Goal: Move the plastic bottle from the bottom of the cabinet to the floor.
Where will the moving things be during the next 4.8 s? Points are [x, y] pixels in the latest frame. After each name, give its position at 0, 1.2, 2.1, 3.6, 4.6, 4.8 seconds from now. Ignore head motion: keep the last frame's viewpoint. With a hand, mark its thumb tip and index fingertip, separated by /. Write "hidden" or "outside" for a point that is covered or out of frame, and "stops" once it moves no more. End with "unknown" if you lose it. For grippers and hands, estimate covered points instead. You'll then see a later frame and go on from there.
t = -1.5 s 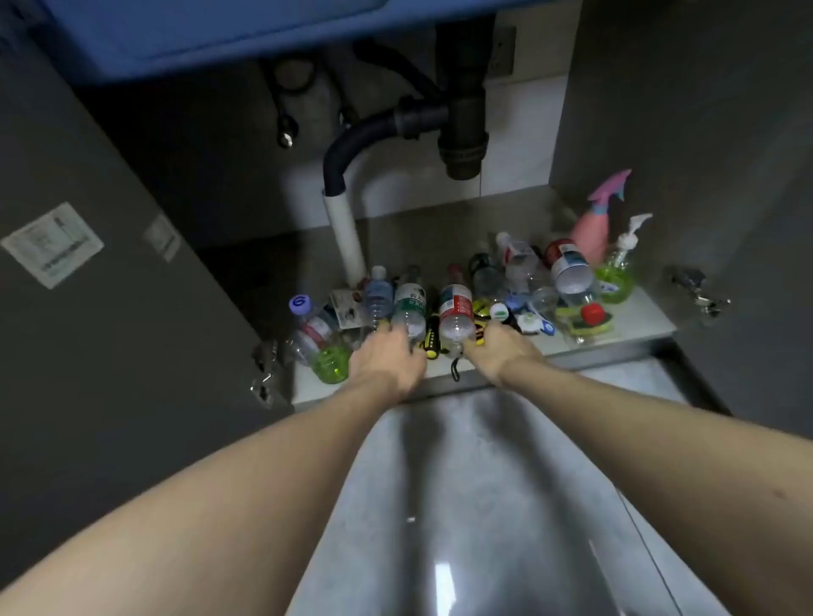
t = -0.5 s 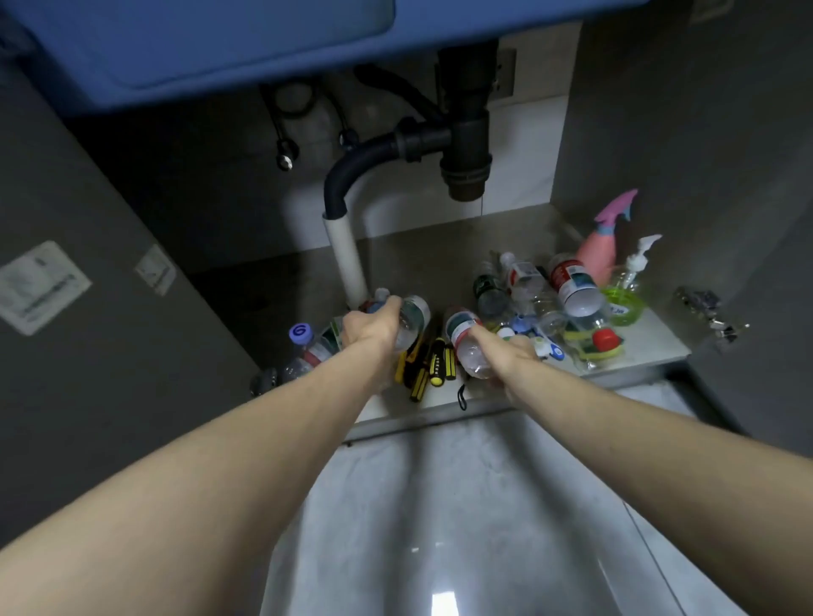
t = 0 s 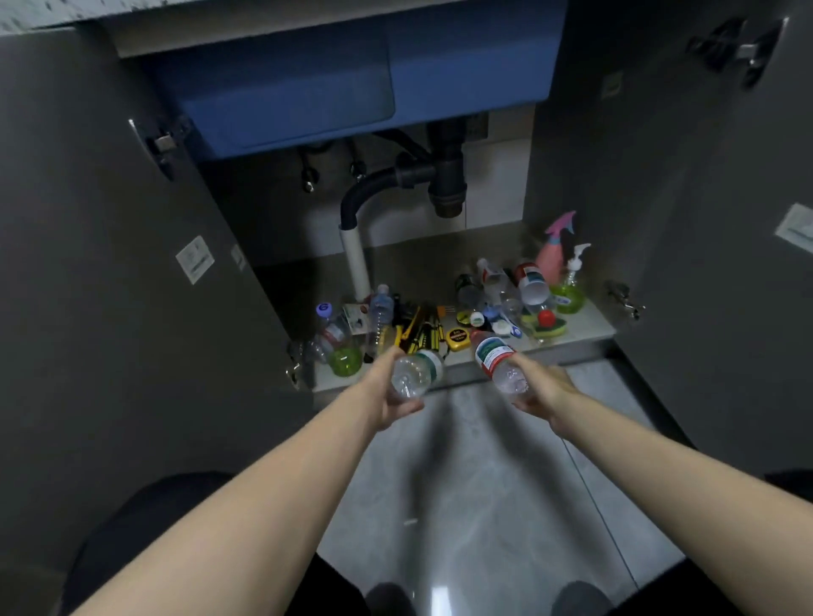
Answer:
green-capped bottle with green and white label: [417, 372] [434, 429] [440, 438] stops
red-capped bottle with red and white label: [498, 361] [492, 427] [504, 440] stops
bottle with light blue label: [380, 318] [380, 318] [380, 318] [411, 338] [461, 559] [467, 573]
white-capped bottle with dark green label: [470, 295] [470, 295] [470, 295] [517, 367] [499, 573] [507, 589]
left hand: [414, 354]/[409, 372] [440, 460]/[418, 442] [408, 399]/[394, 391] [423, 368]/[405, 361] [487, 594]/[455, 587] [478, 613]/[456, 598]
right hand: [501, 356]/[513, 372] [485, 455]/[513, 440] [474, 407]/[499, 392] [540, 287]/[538, 309] [494, 577]/[522, 594] [487, 594]/[505, 608]

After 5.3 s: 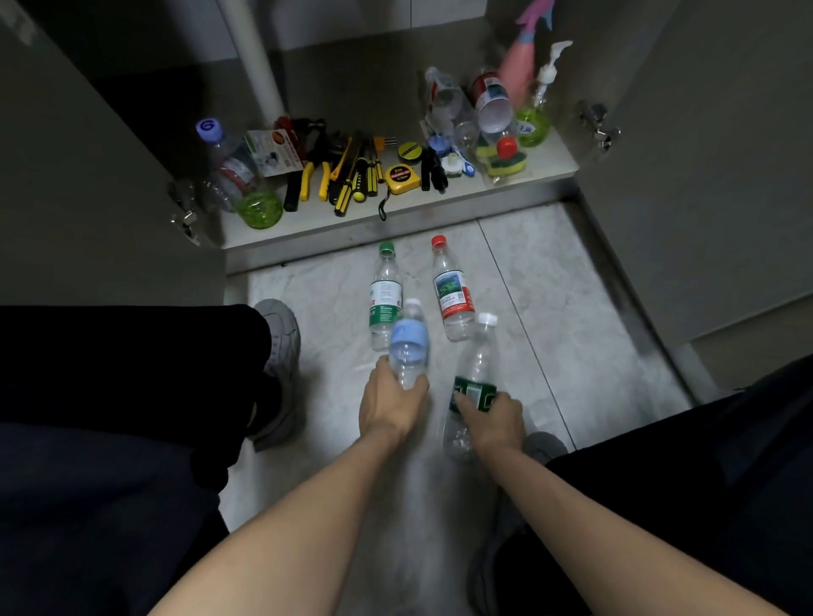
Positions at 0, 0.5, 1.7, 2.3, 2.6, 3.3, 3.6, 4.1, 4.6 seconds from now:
bottle with light blue label: [408, 345] [410, 270] [415, 305] stops
white-capped bottle with dark green label: [473, 387] [504, 301] stops
red-capped bottle with red and white label: [494, 109] [494, 109] [494, 109] [496, 102] [518, 79] [560, 202] [565, 302] [543, 328] [528, 317]
white-capped bottle with orange and white label: [450, 103] [450, 103] [450, 103] [450, 103] [450, 91] [457, 76] [467, 233] [451, 374] [447, 382]
left hand: [424, 376]/[402, 367] [425, 289]/[395, 280] [386, 212]/[391, 215] [440, 130]/[429, 134] [474, 71]/[447, 101] [477, 102]/[448, 91] [469, 258]/[455, 210] [431, 391]/[442, 338] [414, 387]/[430, 356]
right hand: [455, 394]/[486, 404] [494, 304]/[518, 311] [482, 180]/[484, 175] [494, 141]/[512, 145] [547, 91]/[547, 105] [584, 126]/[568, 153] [530, 262]/[552, 262] [528, 303]/[545, 305] [518, 287]/[532, 291]

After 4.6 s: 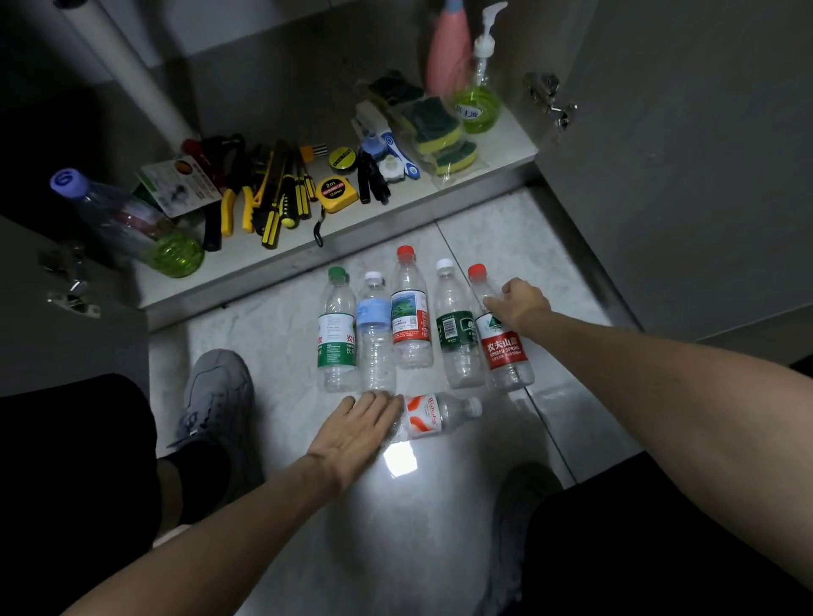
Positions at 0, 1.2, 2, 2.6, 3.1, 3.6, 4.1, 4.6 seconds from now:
red-capped bottle with red and white label: [500, 334] [527, 333] stops
white-capped bottle with orange and white label: [422, 415] [404, 420] stops
purple-capped bottle of green liquid: [131, 225] [136, 231] [155, 239] [149, 220] [284, 317] [286, 328] stops
printed card package: [179, 184] [179, 184] [181, 197] [289, 225] [433, 342] [424, 389] [427, 379] [427, 379]
red-capped bottle with red and white label: hidden hidden hidden hidden [139, 210] [139, 210] [139, 210] [151, 196]
left hand: [381, 435]/[395, 396] [97, 155]/[83, 131] [88, 182]/[70, 177] [90, 166]/[56, 162] [251, 289]/[231, 286] [259, 310]/[243, 301] [207, 235]/[192, 230] [162, 217]/[124, 196]
right hand: [487, 298]/[503, 300] [304, 198]/[296, 198] [190, 195]/[159, 160] [275, 210]/[295, 221] [455, 338]/[453, 348] [438, 382]/[430, 385] [356, 261]/[346, 266] [352, 155]/[350, 143]

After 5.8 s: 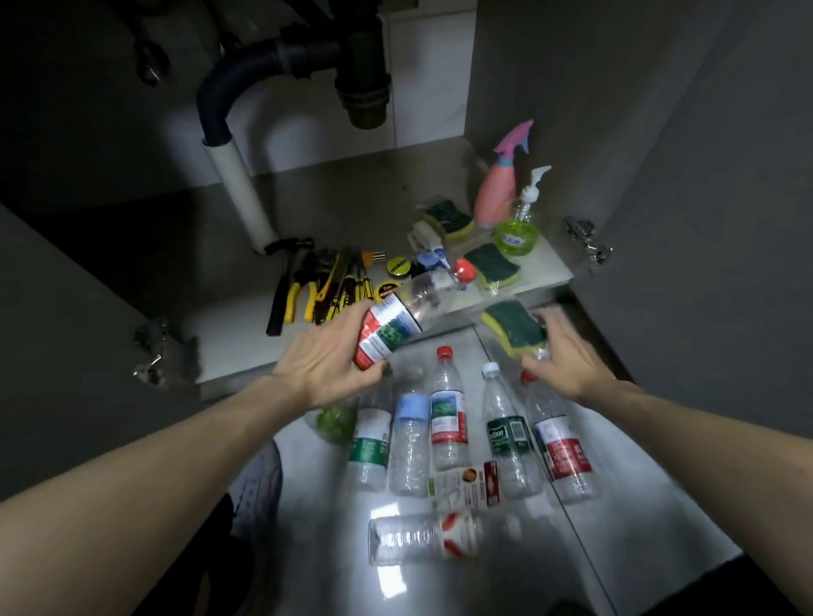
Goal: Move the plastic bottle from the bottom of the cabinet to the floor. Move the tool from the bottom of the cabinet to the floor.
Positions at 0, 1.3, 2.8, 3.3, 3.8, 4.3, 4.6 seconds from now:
red-capped bottle with red and white label: [396, 320] [333, 543] stops
wrapped green and yellow sponge: [514, 326] [524, 355] stops
claw hammer with black handle: [282, 288] [282, 288] [239, 282] [233, 275] [346, 438] outside outside
yellow-handled pliers: [302, 292] [302, 292] [302, 295] [356, 302] [525, 500] outside outside
left hand: [390, 362]/[373, 306] [302, 449]/[297, 442] [245, 315]/[241, 316] [255, 315]/[252, 319] [365, 445]/[354, 489] outside outside
right hand: [516, 359]/[531, 319] [421, 363]/[422, 364] [275, 277]/[317, 250] [339, 279]/[344, 300] [493, 442]/[495, 462] outside/[548, 609] outside

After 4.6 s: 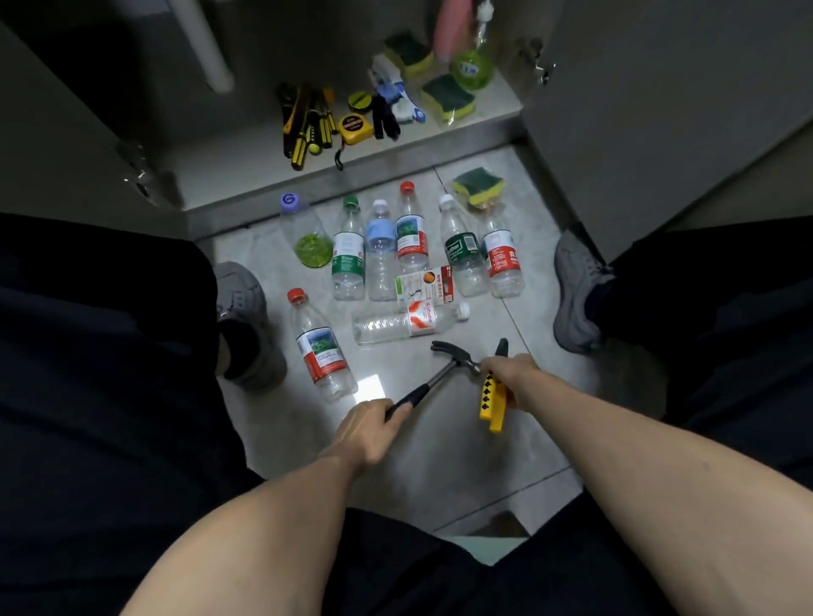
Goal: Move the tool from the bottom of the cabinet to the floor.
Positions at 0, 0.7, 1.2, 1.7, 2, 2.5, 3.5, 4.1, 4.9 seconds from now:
claw hammer with black handle: [424, 387] [418, 391] [401, 405] [386, 410] [377, 411] stops
yellow-handled pliers: [495, 387] [470, 431] [466, 437] [458, 392] [460, 406] stops
yellow and black utility knife: [293, 114] [293, 114] [293, 114] [293, 114] [293, 114] [293, 114] [300, 116] [374, 113] [489, 218]
adjustable wrench with black handle: [287, 122] [287, 122] [287, 122] [287, 122] [287, 122] [287, 122] [287, 122] [287, 118] [333, 56]
left hand: [409, 401]/[393, 427] [412, 413]/[389, 421] [405, 425]/[391, 436] [383, 432]/[375, 429] [394, 387]/[376, 393] [297, 151]/[298, 160] [265, 130]/[261, 135] [300, 125]/[282, 134] [342, 66]/[327, 122]
right hand: [477, 372]/[493, 374] [462, 409]/[493, 405] [452, 412]/[482, 410] [451, 394]/[467, 378] [442, 369]/[449, 355] [394, 204]/[391, 212] [283, 98]/[294, 101] [344, 86]/[350, 93] [470, 218]/[476, 229]

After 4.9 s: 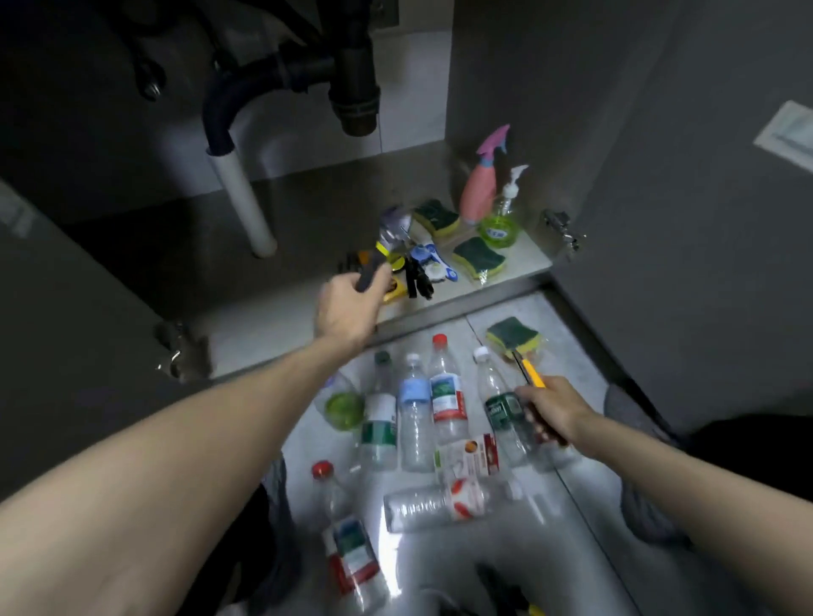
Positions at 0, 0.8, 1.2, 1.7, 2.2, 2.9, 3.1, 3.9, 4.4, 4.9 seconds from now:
yellow and black utility knife: [533, 381] [572, 541] [538, 547] [545, 536] [545, 536] [545, 536] [545, 536] [545, 536] [541, 541] [535, 548]
adjustable wrench with black handle: [380, 254] [447, 564] [453, 542] [444, 545] stops
yellow screwdriver with black stripes: [335, 304] [335, 304] [335, 304] [335, 304] [337, 301] [296, 305] [296, 328] [332, 265] [456, 488] [470, 601]
screwdriver with black and yellow dotted handle: [348, 290] [348, 290] [348, 290] [348, 290] [348, 290] [338, 284] [333, 275] [456, 358] [551, 552] [554, 587]
left hand: [389, 264]/[371, 310] [441, 592]/[426, 594] [433, 564]/[426, 549] [420, 459]/[413, 467] [330, 303]/[322, 304] [281, 312]/[286, 332] [288, 320]/[271, 340] [331, 270]/[332, 289] [468, 511]/[458, 533] outside
right hand: [518, 392]/[527, 407] [581, 564]/[588, 555] [562, 566]/[565, 567] [525, 462]/[514, 456] [412, 304]/[412, 314] [324, 295]/[347, 294] [323, 292]/[338, 294] [436, 376]/[449, 377] [569, 602]/[573, 580] [572, 607]/outside

